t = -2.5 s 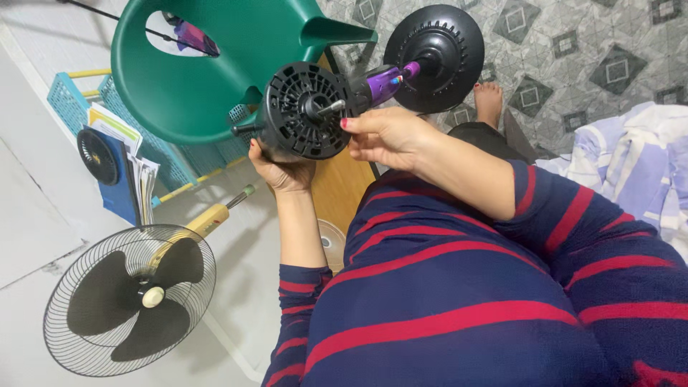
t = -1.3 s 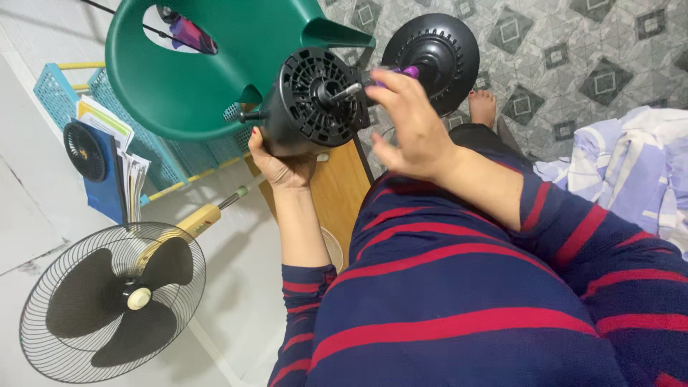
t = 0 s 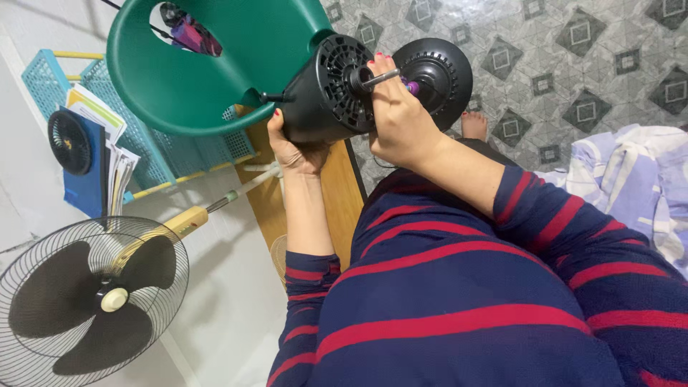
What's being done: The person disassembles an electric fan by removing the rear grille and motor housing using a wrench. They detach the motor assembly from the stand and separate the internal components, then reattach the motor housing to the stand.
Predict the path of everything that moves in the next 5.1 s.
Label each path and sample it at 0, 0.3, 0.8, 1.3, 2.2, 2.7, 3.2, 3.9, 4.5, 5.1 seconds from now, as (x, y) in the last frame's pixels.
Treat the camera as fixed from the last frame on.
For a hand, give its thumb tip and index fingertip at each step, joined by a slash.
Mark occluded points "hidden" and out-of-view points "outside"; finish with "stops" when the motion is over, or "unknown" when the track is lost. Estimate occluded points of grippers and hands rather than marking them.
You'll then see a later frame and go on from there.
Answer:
black fan motor head on purple stand: (328, 91) (331, 95) (329, 93) (332, 94) (329, 96) (362, 90) (361, 89) (354, 91) (299, 100) (319, 77)
left hand: (277, 112)/(300, 90) (275, 111)/(297, 89) (279, 110)/(301, 87) (282, 110)/(303, 86) (366, 131)/(375, 120) (379, 101)/(392, 91) (384, 93)/(384, 80) (379, 95)/(374, 87) (312, 158)/(294, 144) (323, 128)/(330, 104)
right hand: (384, 124)/(375, 67) (375, 150)/(372, 37) (361, 142)/(363, 26) (369, 142)/(363, 29) (361, 134)/(352, 48) (379, 102)/(375, 66) (373, 95)/(369, 74) (373, 95)/(371, 74) (337, 131)/(328, 61) (344, 132)/(336, 11)

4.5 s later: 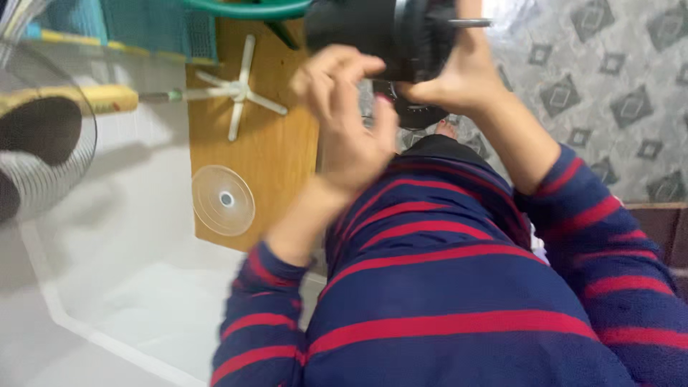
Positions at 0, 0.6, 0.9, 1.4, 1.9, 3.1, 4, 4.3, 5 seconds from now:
black fan motor head on purple stand: (382, 35) (435, 18) (452, 12) (471, 27) (496, 62) (405, 89) (356, 105) (363, 141) (381, 153)
left hand: (384, 105)/(382, 79) (410, 77)/(436, 54) (415, 74)/(446, 43) (458, 83)/(494, 57) (493, 113)/(585, 49) (372, 120)/(432, 94) (451, 123)/(391, 171) (445, 126)/(395, 205) (431, 141)/(394, 212)
right hand: (406, 90)/(434, 9) (413, 94)/outside (454, 95)/(526, 11) (428, 117)/(438, 93) (459, 126)/(462, 93) (475, 92)/(470, 61) (428, 86)/(413, 80) (401, 88)/(384, 86) (348, 117)/(345, 132)

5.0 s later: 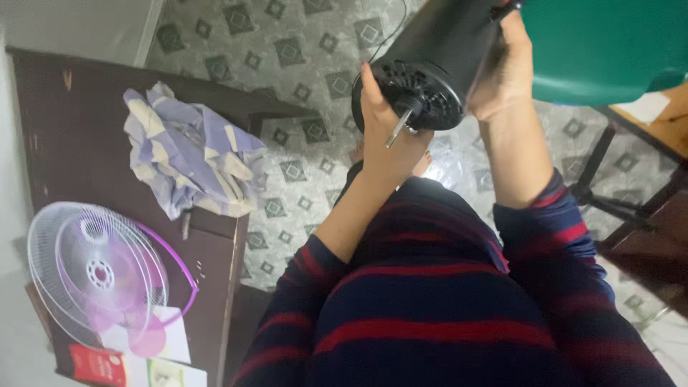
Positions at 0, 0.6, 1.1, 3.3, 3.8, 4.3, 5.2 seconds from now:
black fan motor head on purple stand: (435, 59) (419, 54) (433, 48) (412, 36) (411, 33) (402, 31) (444, 26)
left hand: (432, 123)/(358, 72) (428, 110)/(345, 62) (414, 118)/(364, 63) (382, 83)/(363, 62) (380, 80)/(360, 66) (371, 81)/(350, 65) (400, 58)/(380, 32)
right hand: (504, 13)/(470, 4) outside outside unknown

